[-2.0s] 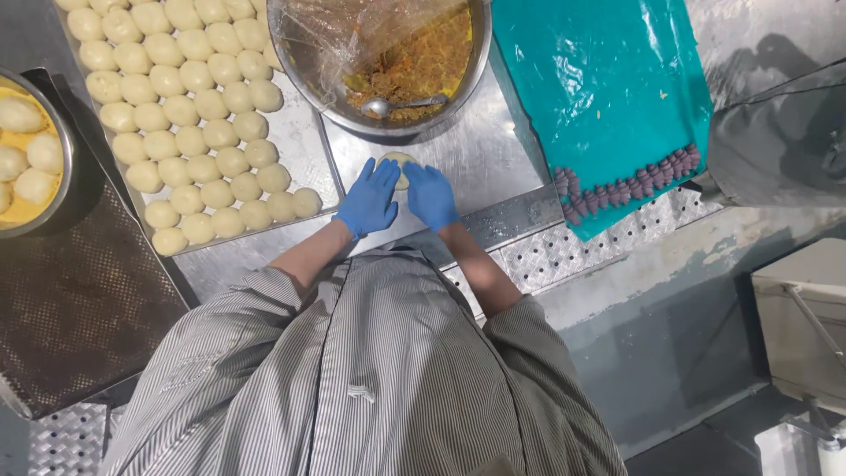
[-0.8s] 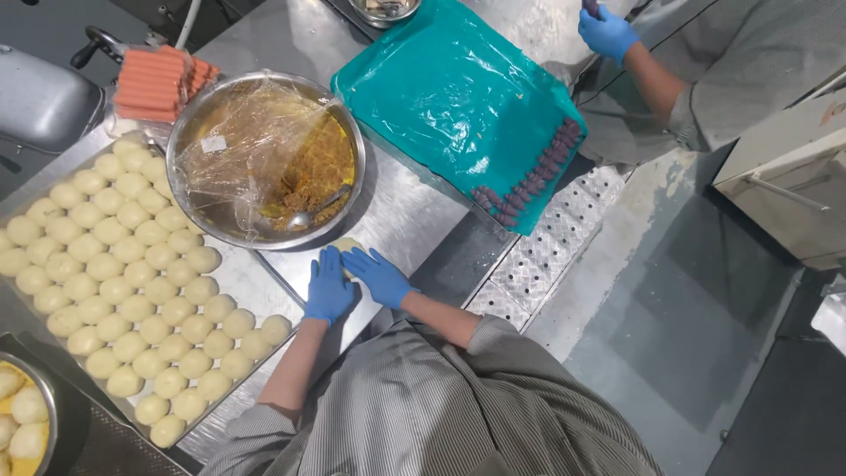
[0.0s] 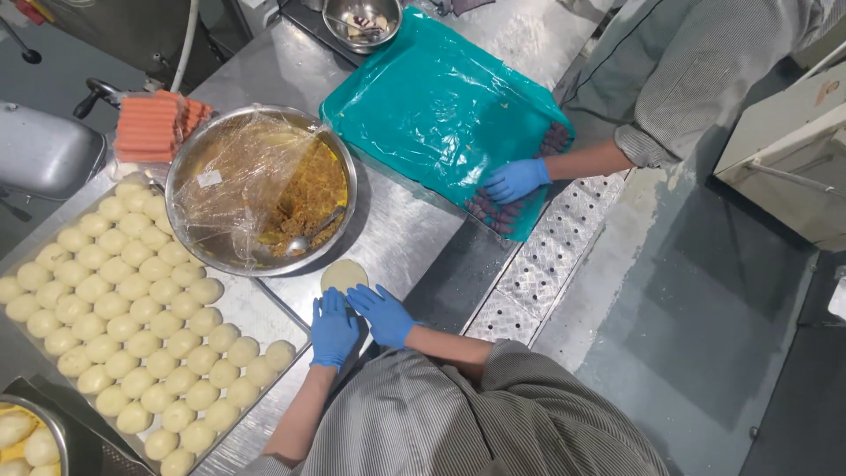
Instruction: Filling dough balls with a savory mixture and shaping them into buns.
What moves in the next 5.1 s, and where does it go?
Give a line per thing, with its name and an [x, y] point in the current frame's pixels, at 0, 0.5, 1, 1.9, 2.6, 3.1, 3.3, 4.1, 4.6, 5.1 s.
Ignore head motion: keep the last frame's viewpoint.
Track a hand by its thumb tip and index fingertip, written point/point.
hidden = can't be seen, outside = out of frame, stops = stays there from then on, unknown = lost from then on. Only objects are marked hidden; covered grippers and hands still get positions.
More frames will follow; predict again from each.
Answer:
pale dough piece: [344, 282] [341, 276] [343, 280] [347, 287] [351, 284] [363, 297] [364, 282] [341, 267] [339, 295] [327, 320]
left hand: [353, 317]/[339, 290] [351, 306]/[341, 286] [344, 295]/[328, 274] [347, 298]/[331, 273] [338, 272]/[336, 270] [365, 300]/[363, 295] [336, 291]/[325, 286] [334, 266]/[336, 256] [325, 319]/[345, 255] [344, 322]/[346, 304]
right hand: [373, 323]/[349, 295] [359, 307]/[344, 280] [343, 293]/[329, 270] [346, 298]/[336, 269] [361, 317]/[351, 296] [362, 307]/[358, 290] [360, 284]/[365, 271] [345, 248]/[351, 246] [338, 275]/[321, 268] [314, 313]/[302, 273]

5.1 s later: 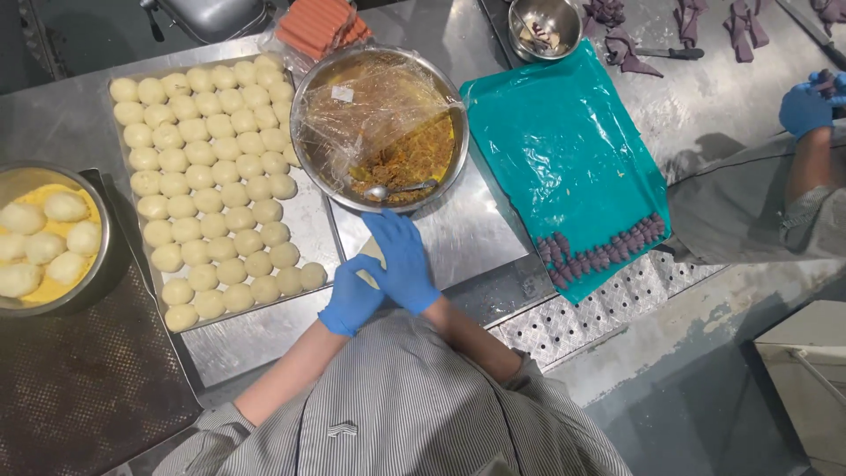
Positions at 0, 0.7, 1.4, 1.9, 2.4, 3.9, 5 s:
pale dough piece: [374, 260] [319, 233] [312, 225] [309, 226] [361, 188] [431, 220] [435, 265]
metal spoon: [395, 189] [393, 196] [387, 181] [384, 195] [395, 167] [440, 182] [440, 182]
left hand: [383, 270]/[391, 256] [310, 257]/[312, 234] [308, 247]/[305, 230] [307, 245]/[301, 223] [340, 185]/[358, 168] [436, 214]/[441, 185] [448, 247]/[453, 233]
right hand: [371, 248]/[382, 209] [408, 188]/[409, 191] [403, 190]/[401, 187] [405, 204]/[397, 199] [416, 186]/[408, 176] [456, 230]/[461, 208] [455, 266]/[452, 252]

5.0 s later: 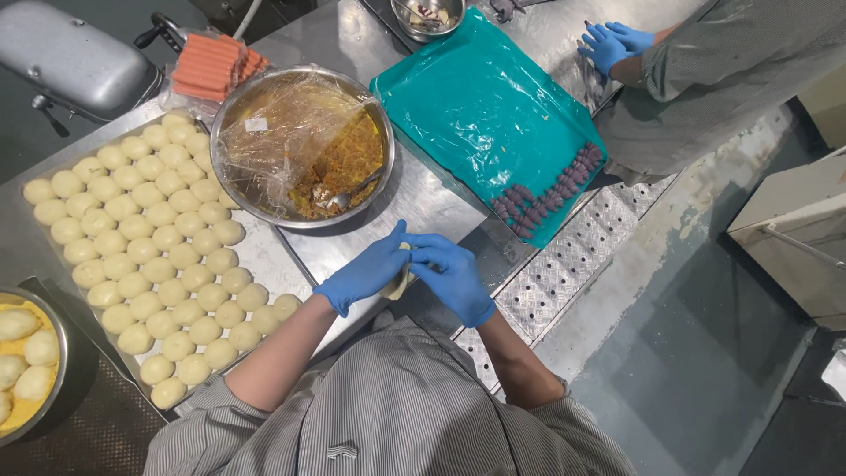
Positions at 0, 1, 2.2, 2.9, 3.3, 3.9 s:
pale dough piece: [399, 271] [399, 241] [402, 250] [385, 246] [388, 246] [393, 251]
left hand: [406, 250]/[409, 235] [388, 236]/[391, 224] [399, 255]/[400, 238] [387, 221]/[404, 207] [381, 215]/[412, 210] [391, 213]/[404, 231]
right hand: [416, 265]/[406, 254] [419, 245]/[415, 224] [410, 250]/[412, 241] [399, 244]/[398, 227] [404, 242]/[398, 228] [407, 256]/[389, 236]

